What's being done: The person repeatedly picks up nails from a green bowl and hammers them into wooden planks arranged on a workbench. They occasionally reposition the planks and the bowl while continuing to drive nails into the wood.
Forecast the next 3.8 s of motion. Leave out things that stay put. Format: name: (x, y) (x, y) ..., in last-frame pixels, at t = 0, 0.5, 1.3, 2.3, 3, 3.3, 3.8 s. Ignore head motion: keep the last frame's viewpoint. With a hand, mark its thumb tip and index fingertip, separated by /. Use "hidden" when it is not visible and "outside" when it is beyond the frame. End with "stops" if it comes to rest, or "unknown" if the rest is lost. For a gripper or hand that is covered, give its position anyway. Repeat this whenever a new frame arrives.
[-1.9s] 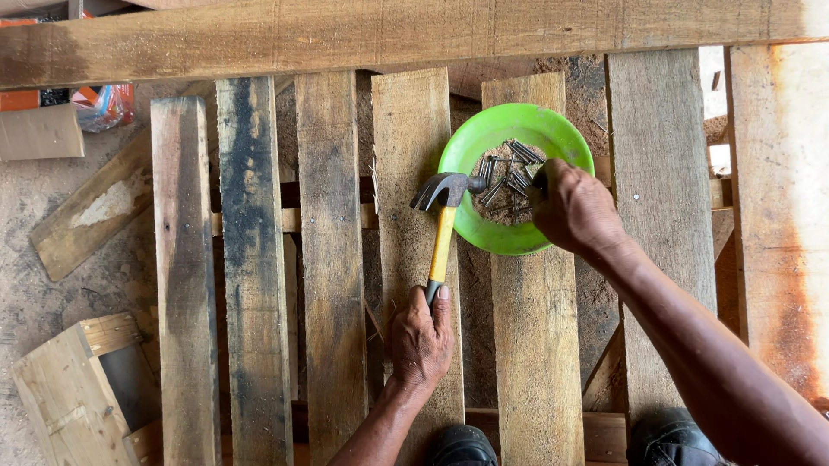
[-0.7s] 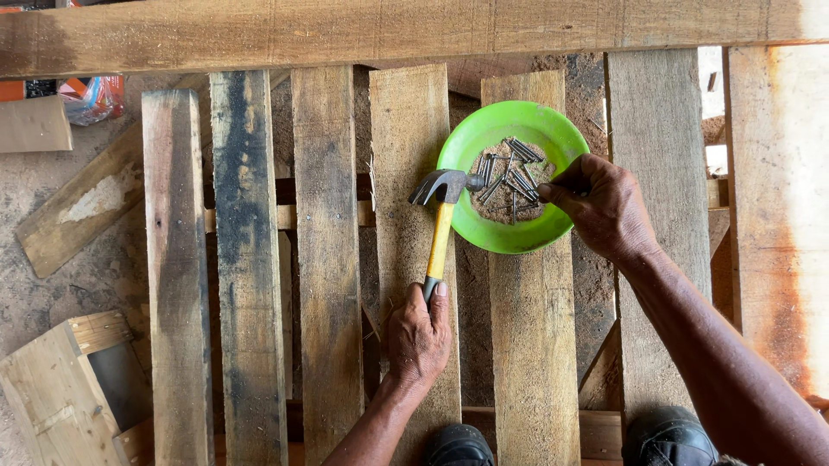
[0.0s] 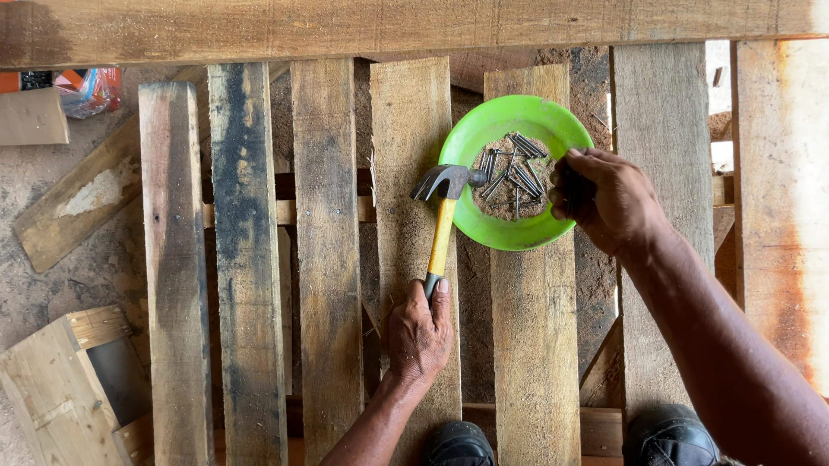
yellow-handled claw hammer: (444, 225) (444, 225) (444, 225) (483, 233) (646, 212) (660, 200) (697, 223)
handful of steel nails: (565, 168) (532, 168) (526, 170) (696, 215) (707, 194) (704, 194) hidden
left hand: (444, 284)/(432, 304) (444, 285)/(432, 304) (441, 281)/(435, 300) (487, 305)/(488, 320) (618, 285)/(588, 299) (629, 274)/(597, 289) (647, 282)/(613, 281)
right hand: (566, 158)/(561, 168) (521, 180)/(549, 175) (524, 180)/(533, 175) (690, 214)/(682, 228) (692, 188)/(699, 180) (686, 186)/(695, 178) (691, 198)/(691, 189)

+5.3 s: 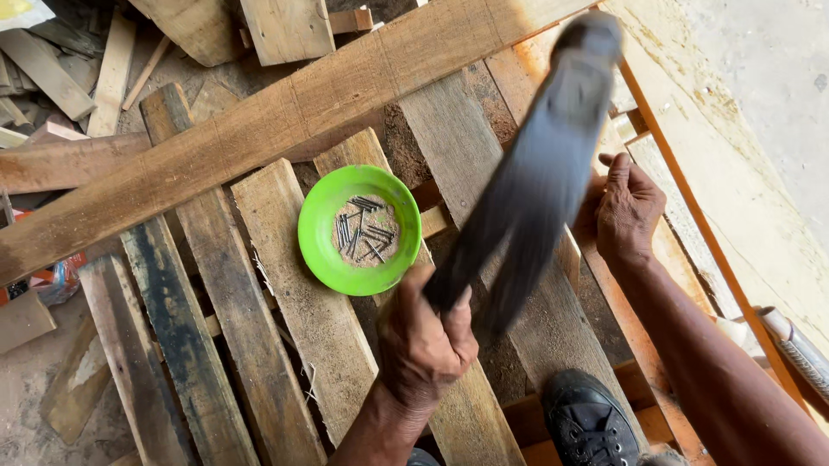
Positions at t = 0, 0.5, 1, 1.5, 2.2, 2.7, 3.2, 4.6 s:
yellow-handled claw hammer: (525, 194) (491, 255) (487, 240) (488, 237) (464, 223) (468, 241) (520, 192) (556, 157)
handful of steel nails: hidden hidden hidden hidden hidden hidden (571, 163) (603, 187)
left hand: (463, 289)/(447, 282) (463, 303)/(438, 278) (470, 299)/(451, 283) (471, 286)/(457, 289) (453, 291)/(441, 299) (463, 304)/(448, 315) (506, 258)/(485, 261) (533, 227)/(507, 234)
right hand: (623, 158)/(598, 161) (617, 160)/(603, 166) (606, 162)/(598, 166) (600, 166)/(597, 168) (593, 166)/(591, 166) (575, 161)/(573, 160) (559, 160)/(560, 158) (613, 177)/(608, 154)

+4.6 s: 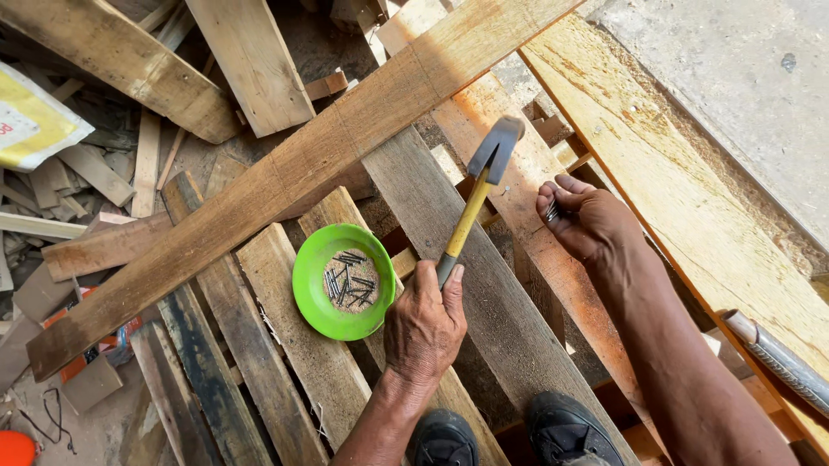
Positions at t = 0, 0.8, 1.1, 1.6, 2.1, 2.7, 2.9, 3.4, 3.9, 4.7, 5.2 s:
yellow-handled claw hammer: (473, 207) (461, 198) (471, 229) (479, 235) (475, 243) (455, 212) (470, 237) (487, 197) (536, 200) (482, 172) (522, 174)
handful of steel nails: (553, 211) (578, 216) (601, 213) (609, 209) (593, 205) (579, 190) (581, 191) (559, 174) (552, 170) hidden hidden
left hand: (461, 273)/(441, 281) (441, 266)/(422, 258) (446, 279)/(434, 282) (454, 284)/(443, 287) (455, 293)/(444, 297) (447, 287)/(437, 287) (453, 294)/(445, 296) (466, 261)/(454, 265) (494, 266)/(477, 263) (470, 252)/(457, 248) (493, 255)/(473, 245)
right hand: (558, 202)/(554, 179) (588, 192)/(585, 187) (608, 179)/(599, 190) (617, 181)/(604, 193) (601, 187)/(588, 198) (577, 184)/(577, 194) (566, 179)/(568, 185) (545, 164)/(546, 166) (541, 169)/(544, 171) (594, 199)/(576, 208) (596, 202)/(582, 208)

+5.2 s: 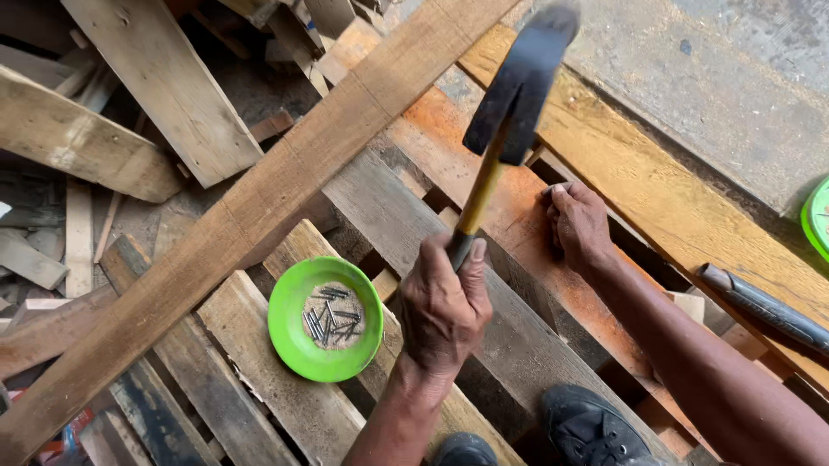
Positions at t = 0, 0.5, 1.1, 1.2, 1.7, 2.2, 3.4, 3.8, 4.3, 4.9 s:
yellow-handled claw hammer: (490, 168) (497, 187) (469, 214) (463, 221) (459, 244) (487, 284) (630, 340) outside outside outside
round green bowl of nails: (325, 318) (325, 318) (325, 318) (325, 318) (317, 318) (371, 290) outside outside stops
left hand: (477, 253)/(453, 249) (475, 259)/(458, 258) (458, 277)/(449, 280) (460, 280)/(449, 289) (455, 312)/(444, 309) (468, 339)/(454, 317) (585, 406)/(547, 395) outside outside outside
right hand: (558, 191)/(546, 199) (556, 187)/(545, 197) (544, 202)/(533, 211) (538, 208)/(527, 218) (374, 292)/(392, 285) (435, 283)/(427, 276) outside outside outside outside

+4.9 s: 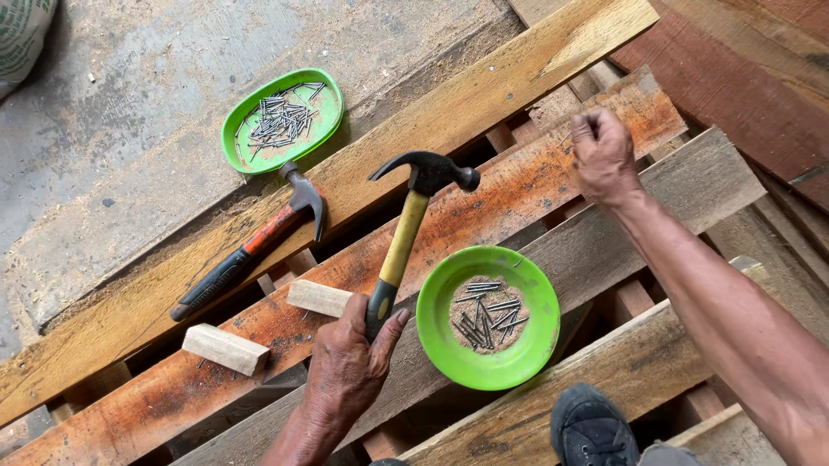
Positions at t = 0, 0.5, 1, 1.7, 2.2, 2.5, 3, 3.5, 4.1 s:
yellow-handled claw hammer: (405, 233) (500, 167) (526, 150) (537, 150) (524, 153) (487, 127) (529, 153) (526, 161) (493, 151)
handful of steel nails: (579, 209) (568, 138) (563, 142) hidden hidden hidden hidden (636, 150) (632, 186)
left hand: (405, 317)/(376, 327) (482, 245)/(466, 250) (504, 218)/(483, 223) (505, 213)/(491, 216) (497, 213)/(479, 224) (507, 205)/(490, 204) (497, 207)/(474, 205) (489, 204)/(474, 201) (455, 213)/(439, 213)
right hand: (577, 117)/(575, 129) (549, 129)/(553, 131) (544, 132)/(547, 138) (545, 136)/(546, 138) (586, 133)/(592, 134) (584, 134)/(589, 130) (586, 135)/(592, 129) (617, 138)/(617, 131) (641, 179)/(637, 170)

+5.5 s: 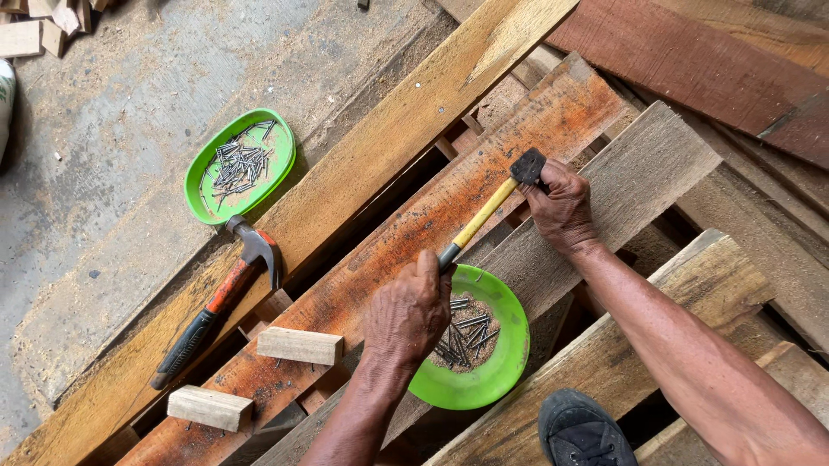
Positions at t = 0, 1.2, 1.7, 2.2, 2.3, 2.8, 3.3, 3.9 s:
yellow-handled claw hammer: (490, 210) (517, 237) (470, 208) (484, 194) (520, 193) (491, 189) (466, 198) (473, 251)
handful of steel nails: (540, 185) hidden (594, 186) (595, 185) (591, 193) (609, 178) (626, 188) (574, 212)
left hand: (454, 272)/(434, 275) (451, 278)/(442, 274) (436, 264)/(421, 263) (438, 265)/(429, 263) (460, 258)/(443, 259) (449, 249)/(426, 245) (419, 247)/(403, 241) (464, 324)/(448, 331)
right hand: (514, 170)/(519, 177) (594, 165)/(590, 151) (585, 170)/(583, 153) (587, 173)/(585, 159) (590, 173)/(587, 163) (609, 186)/(613, 164) (627, 172)/(624, 162) (555, 211)/(558, 207)

